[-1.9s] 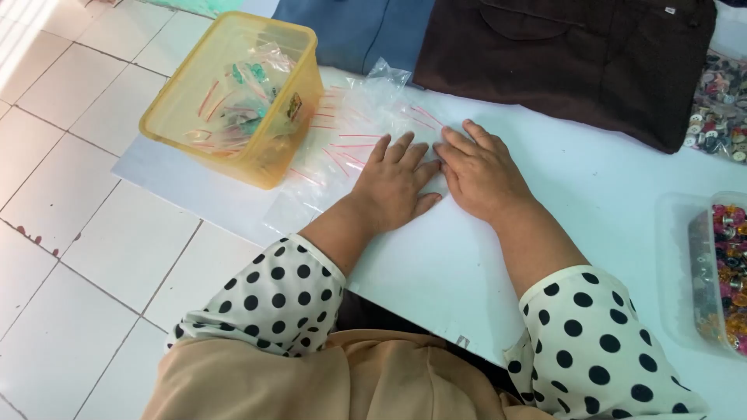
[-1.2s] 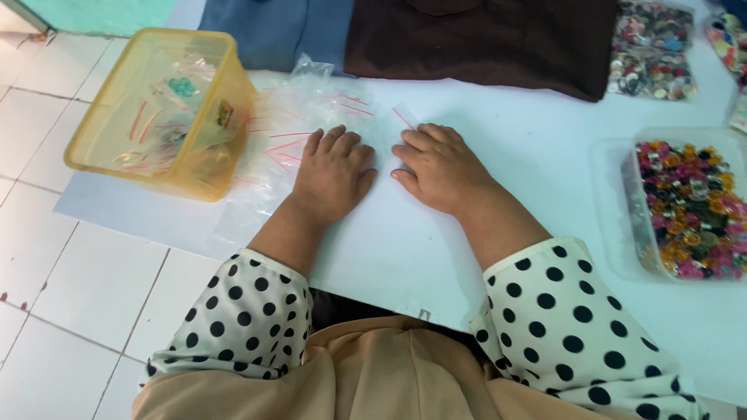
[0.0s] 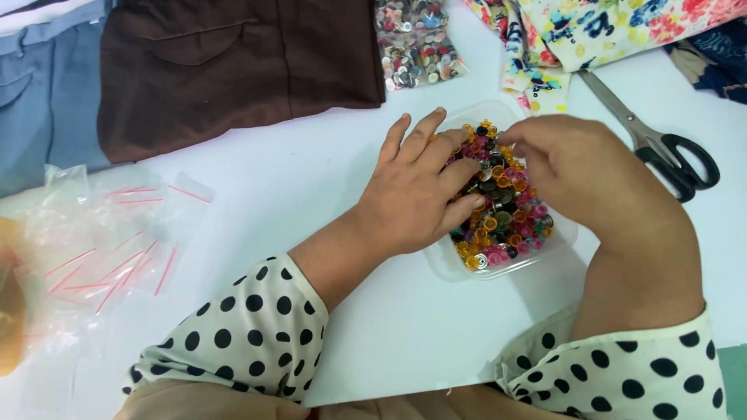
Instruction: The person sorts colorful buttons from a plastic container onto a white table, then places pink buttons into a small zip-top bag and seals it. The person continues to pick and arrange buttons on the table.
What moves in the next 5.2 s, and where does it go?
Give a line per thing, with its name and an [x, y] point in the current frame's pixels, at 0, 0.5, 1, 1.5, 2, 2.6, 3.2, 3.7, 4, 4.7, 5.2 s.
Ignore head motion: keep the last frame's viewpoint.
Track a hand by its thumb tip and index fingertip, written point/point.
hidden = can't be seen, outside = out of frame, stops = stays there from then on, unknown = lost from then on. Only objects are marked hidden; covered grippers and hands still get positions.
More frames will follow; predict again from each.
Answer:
left hand: [482, 199]/[474, 166] [471, 198]/[473, 173] [483, 258]/[467, 222] [459, 211]/[473, 165] [450, 203]/[471, 147] [447, 189]/[456, 158] [468, 174]/[478, 180] [473, 188]/[471, 180] [474, 189]/[476, 184] [307, 276]/[305, 269] [308, 274]/[300, 253]
right hand: [534, 147]/[503, 134] [532, 162]/[491, 149] [509, 157]/[475, 138] [486, 218]/[506, 238] [516, 160]/[477, 159] [507, 175]/[493, 166] [497, 182]/[508, 182] [489, 180]/[505, 181] [490, 184]/[496, 185] [316, 285]/[315, 283] [332, 259]/[326, 236]

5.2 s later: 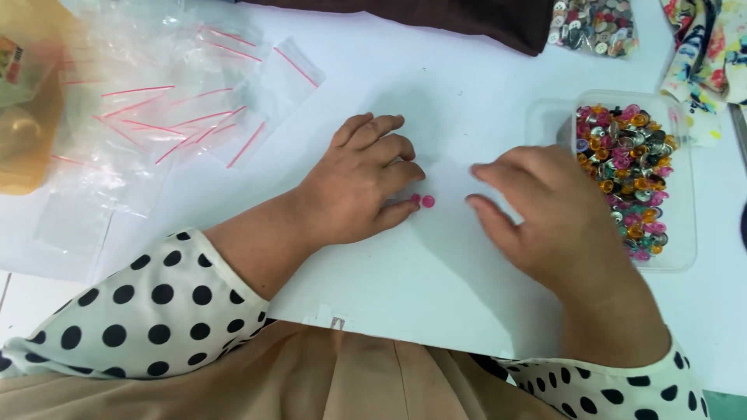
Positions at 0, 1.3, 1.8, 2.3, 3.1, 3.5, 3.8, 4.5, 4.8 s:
left hand: [417, 203]/[416, 178] [627, 153]/[619, 143] [597, 142]/[594, 145] [600, 150]/[593, 140] [412, 174]/[426, 174] [416, 187]/[422, 170] [426, 183]/[438, 164] [454, 186]/[468, 175] [585, 197]/[588, 194]
right hand: [472, 196]/[478, 169] [638, 158]/[648, 164] [677, 127]/[678, 124] [678, 124]/[676, 120] [443, 206]/[436, 207] [444, 205]/[444, 204] [632, 151]/[626, 147] [592, 190]/[593, 179] [637, 164]/[635, 155]

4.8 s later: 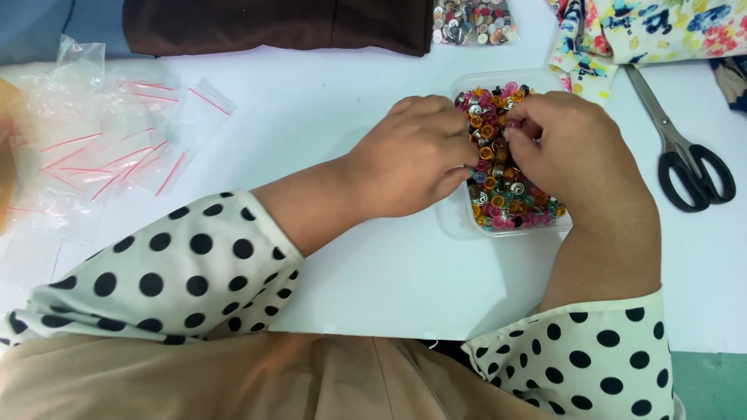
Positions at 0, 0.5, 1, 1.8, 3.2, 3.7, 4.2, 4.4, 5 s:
translucent pink button: hidden hidden hidden [357, 166] [309, 192] stops
translucent pink button: hidden hidden hidden [478, 136] [355, 197] stops
left hand: [463, 167]/[466, 165] [459, 160]/[469, 163] [464, 157]/[474, 157] [353, 164]/[341, 156] [305, 190]/[312, 171] [301, 189]/[309, 173] [418, 191]/[423, 179] [469, 161]/[467, 179] [477, 157]/[495, 164]
right hand: [515, 132]/[513, 124] [525, 121]/[526, 118] [521, 118]/[522, 114] [457, 136]/[459, 126] [491, 114]/[490, 95] [485, 132]/[481, 110] [509, 124]/[506, 107] [535, 110]/[540, 101] [533, 105]/[536, 99]

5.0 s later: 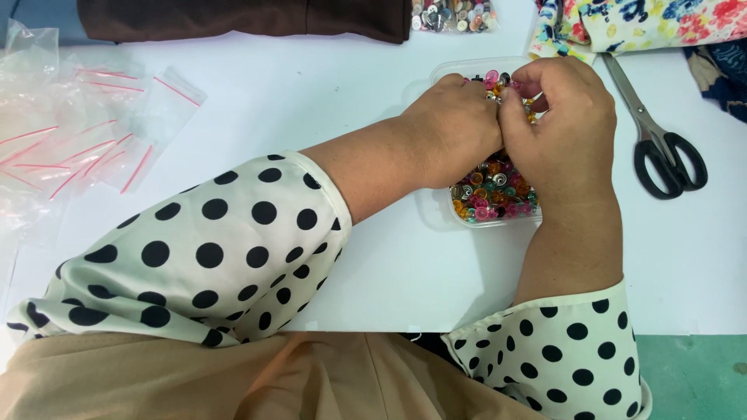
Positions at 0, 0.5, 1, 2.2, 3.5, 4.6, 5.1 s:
translucent pink button: hidden [356, 167] hidden hidden hidden hidden [322, 190]
translucent pink button: hidden [407, 148] [305, 210] hidden hidden hidden hidden
left hand: [459, 146]/[476, 152] [329, 153]/[324, 165] [277, 191]/[273, 200] [295, 204]/[295, 188] stops
right hand: [513, 91]/[516, 86] [408, 148]/[409, 141] [310, 208]/[304, 197] [311, 206]/[308, 184] [321, 209]/[313, 184] stops

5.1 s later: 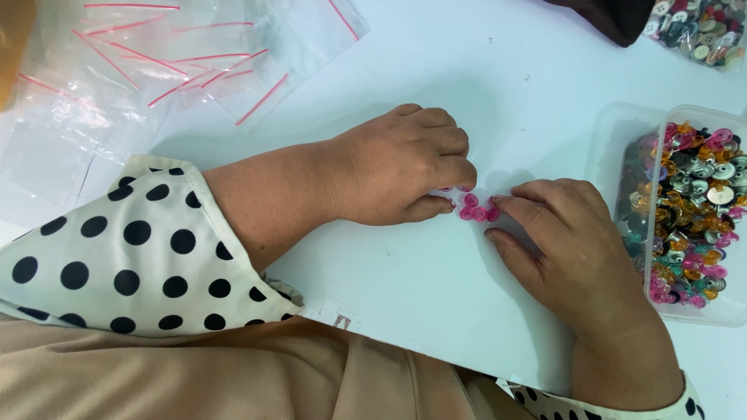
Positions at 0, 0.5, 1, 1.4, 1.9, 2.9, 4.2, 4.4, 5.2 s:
translucent pink button: hidden hidden hidden hidden hidden [487, 176] [439, 186] stops
left hand: [447, 206]/[462, 183] [451, 205]/[465, 183] [563, 235]/[567, 219] [680, 298]/[669, 288] [699, 259]/[679, 270] [470, 180]/[487, 171] [427, 184]/[433, 169] stops
right hand: [493, 230]/[498, 198] [500, 226]/[510, 197] [737, 235]/[741, 223] [657, 301]/[663, 295] [746, 242]/[737, 246] [594, 247]/[601, 249] [502, 183]/[486, 173] [498, 185]/[478, 176] [513, 188]/[483, 174]

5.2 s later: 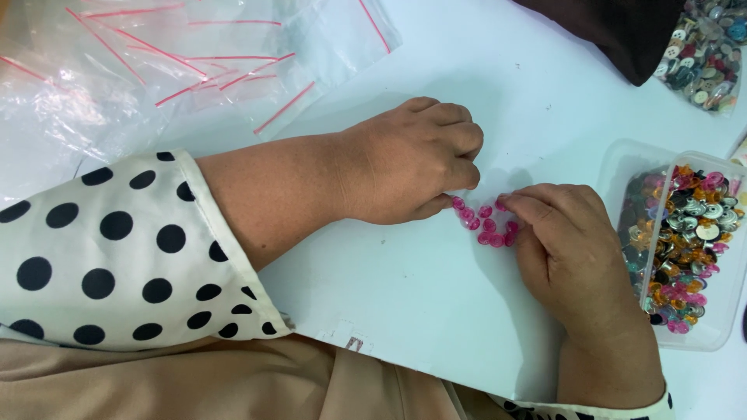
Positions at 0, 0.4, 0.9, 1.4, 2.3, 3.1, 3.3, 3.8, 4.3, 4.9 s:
right hand: [534, 212]/[507, 198] [526, 216]/[501, 206] [522, 216]/[501, 202] [523, 220]/[500, 208] [520, 223]/[500, 209] [508, 224]/[499, 209] [507, 225]/[498, 209] stops

